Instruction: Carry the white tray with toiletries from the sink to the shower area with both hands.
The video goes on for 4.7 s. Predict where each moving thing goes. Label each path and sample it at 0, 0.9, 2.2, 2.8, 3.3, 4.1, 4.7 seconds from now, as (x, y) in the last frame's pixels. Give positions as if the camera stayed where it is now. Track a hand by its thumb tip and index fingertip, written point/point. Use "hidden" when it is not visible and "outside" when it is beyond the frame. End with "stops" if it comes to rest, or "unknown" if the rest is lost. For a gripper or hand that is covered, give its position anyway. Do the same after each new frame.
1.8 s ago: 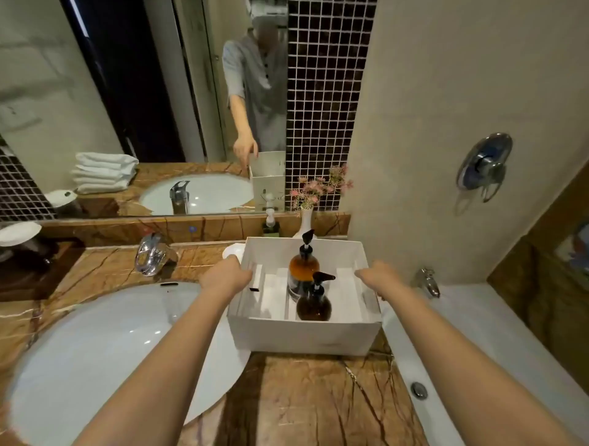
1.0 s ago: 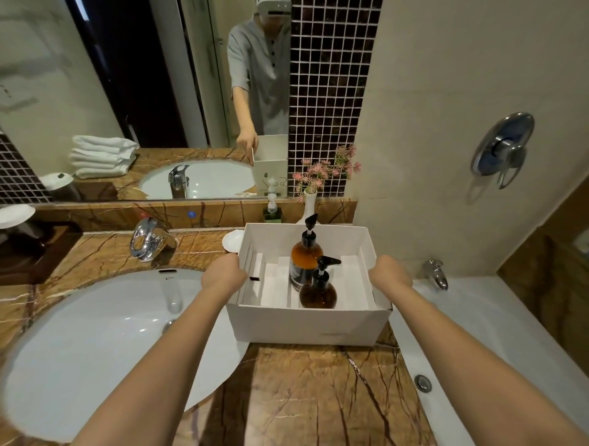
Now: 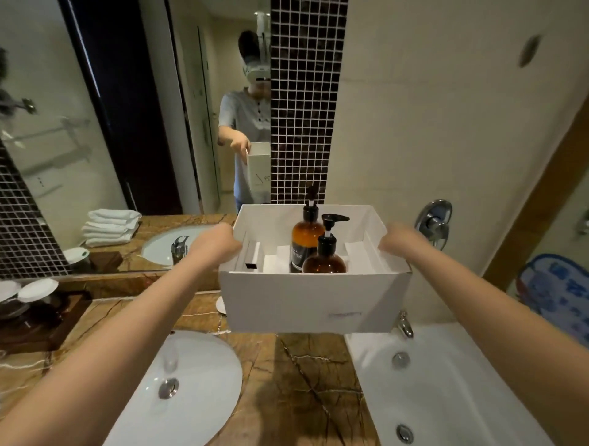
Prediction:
white rectangular tray: (315, 271) (514, 343) hidden hidden hidden hidden hidden
amber pump bottle with black label: (306, 239) (520, 287) hidden hidden hidden hidden hidden
amber pump bottle with white label: (324, 261) (546, 337) hidden hidden hidden hidden hidden
left hand: (231, 243)/(231, 248) (391, 254)/(391, 254) unknown
right hand: (387, 241)/(386, 238) outside unknown

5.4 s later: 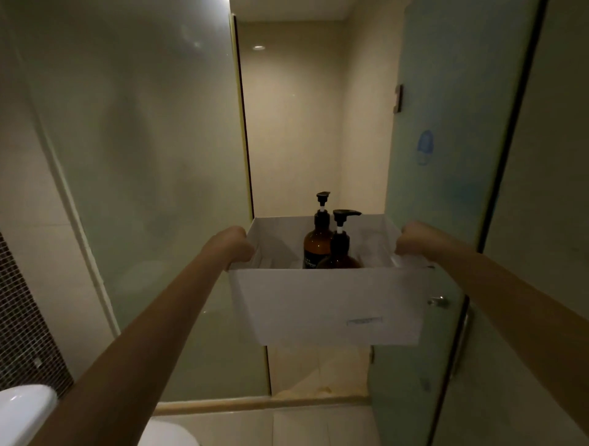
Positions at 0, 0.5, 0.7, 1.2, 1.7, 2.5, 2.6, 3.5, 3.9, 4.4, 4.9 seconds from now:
white rectangular tray: (331, 280) (321, 235) (319, 228) (320, 207) (320, 198) (312, 187) (309, 185) (268, 177) (242, 176) (223, 183) (217, 198)
amber pump bottle with black label: (318, 244) (313, 209) (314, 204) (316, 189) (317, 183) (310, 175) (307, 173) (264, 168) (237, 168) (215, 176) (209, 193)
amber pump bottle with white label: (339, 259) (329, 223) (328, 218) (326, 200) (326, 192) (317, 182) (313, 180) (271, 172) (245, 171) (226, 176) (221, 193)
left hand: (245, 254)/(244, 255) (262, 214)/(263, 214) (269, 207)/(267, 207) (278, 194)/(279, 193) (286, 186)/(285, 185) (285, 177)/(285, 177) (282, 177)/(283, 176) (247, 172)/(246, 171) (224, 172)/(224, 172) (212, 181)/(209, 183) (208, 199)/(208, 199)
right hand: (399, 251)/(402, 249) (370, 218)/(375, 218) (364, 212)/(369, 211) (356, 194)/(360, 195) (350, 187)/(353, 187) (336, 176)/(338, 177) (332, 173)/(334, 174) (284, 167)/(283, 168) (253, 167)/(252, 167) (225, 171)/(223, 173) (215, 187)/(213, 190)

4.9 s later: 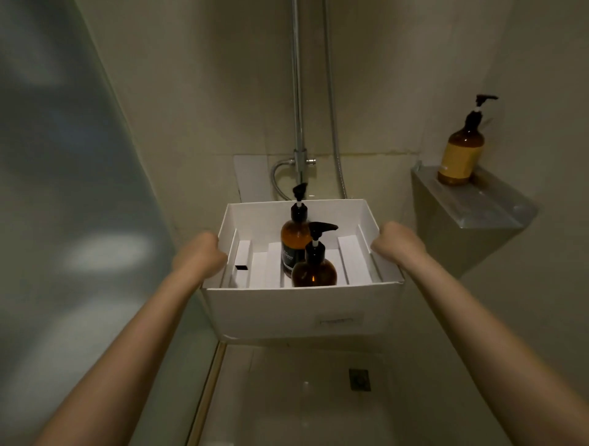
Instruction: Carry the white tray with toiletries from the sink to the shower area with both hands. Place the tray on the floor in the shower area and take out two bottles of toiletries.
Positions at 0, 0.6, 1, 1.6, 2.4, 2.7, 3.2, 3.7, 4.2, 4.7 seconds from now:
white rectangular tray: (302, 271) (303, 322) (305, 366) (306, 408) (304, 433) stops
amber pump bottle with black label: (295, 239) (300, 301) (303, 349) (304, 396) (303, 420) (303, 422) (302, 422) (304, 423) (303, 427) (294, 421)
amber pump bottle with white label: (314, 270) (311, 335) (312, 382) (311, 426) outside outside outside outside outside (316, 430)
left hand: (217, 254)/(218, 253) (238, 316)/(237, 315) (252, 364)/(250, 365) (265, 408)/(263, 411) (268, 434)/(267, 437) (269, 436)/(267, 439) (286, 435)/(279, 415) (306, 436)/(303, 414) (308, 438)/(305, 415) (298, 430)/(291, 408)
right hand: (380, 240)/(380, 240) (361, 310)/(362, 311) (353, 357)/(354, 358) (344, 405)/(346, 405) (335, 429)/(337, 433) (336, 433)/(337, 436) outside/(313, 434) outside/(300, 440) outside/(309, 440) (311, 441)/(314, 423)

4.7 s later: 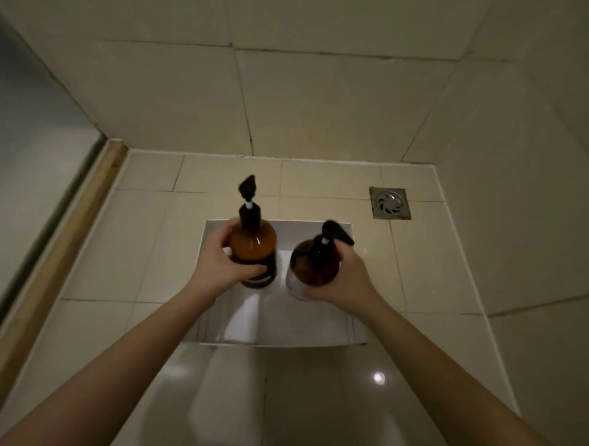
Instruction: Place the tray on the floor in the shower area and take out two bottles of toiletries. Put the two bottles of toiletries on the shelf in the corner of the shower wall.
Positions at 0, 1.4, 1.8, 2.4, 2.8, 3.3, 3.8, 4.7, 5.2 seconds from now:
left hand: (264, 267)/(248, 223) outside unknown

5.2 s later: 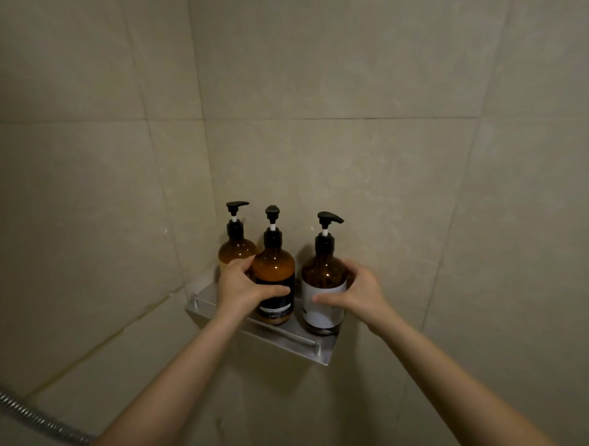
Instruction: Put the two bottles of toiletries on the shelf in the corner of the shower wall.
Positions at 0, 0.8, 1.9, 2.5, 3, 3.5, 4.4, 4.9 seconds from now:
amber pump bottle with white label: (323, 287) (315, 293) (313, 295) (316, 294) (314, 294) (310, 293) stops
amber pump bottle with yellow label: (237, 256) (237, 256) (230, 266) (226, 266) (225, 266) (225, 265) (217, 262) (217, 262)
left hand: (289, 288)/(262, 259) (286, 293)/(259, 254) (237, 250)/(226, 229) (233, 257)/(225, 231) (233, 257)/(222, 231) (231, 254)/(221, 227) (269, 275)/(259, 241) (268, 277)/(262, 240)
right hand: (310, 299)/(321, 267) (305, 311)/(317, 275) (298, 286)/(335, 259) (309, 273)/(331, 254) (317, 278)/(320, 257) (303, 270)/(321, 252) (302, 273)/(315, 254) (303, 273)/(317, 258)

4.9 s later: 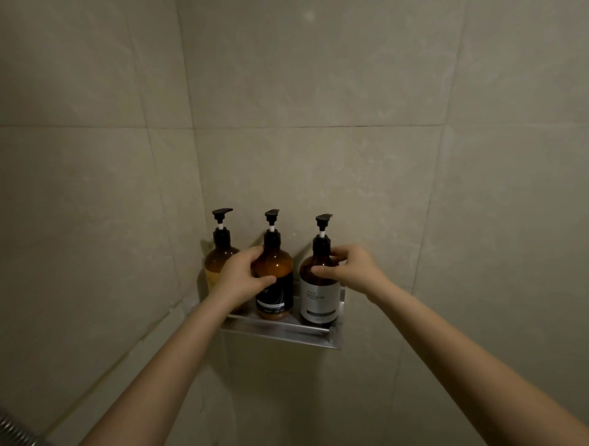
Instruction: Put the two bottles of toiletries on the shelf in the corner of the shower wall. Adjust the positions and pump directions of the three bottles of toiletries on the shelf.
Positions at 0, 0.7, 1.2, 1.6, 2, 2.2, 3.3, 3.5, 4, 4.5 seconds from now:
left hand: (274, 277)/(261, 243) (240, 262)/(224, 245) (233, 256)/(208, 238) (314, 254)/(302, 232) (324, 262)/(316, 250) (323, 263)/(318, 257) (321, 263)/(311, 248) (322, 261)/(311, 247) (321, 263)/(310, 248) (298, 247)/(295, 236)
right hand: (312, 267)/(318, 253) (312, 264)/(319, 250) (311, 265)/(319, 248) (323, 193)/(338, 210) (312, 207)/(331, 220) (307, 201)/(337, 217) (319, 211)/(315, 207) (315, 211)/(321, 214) (326, 216)/(312, 218) (317, 201)/(324, 204)

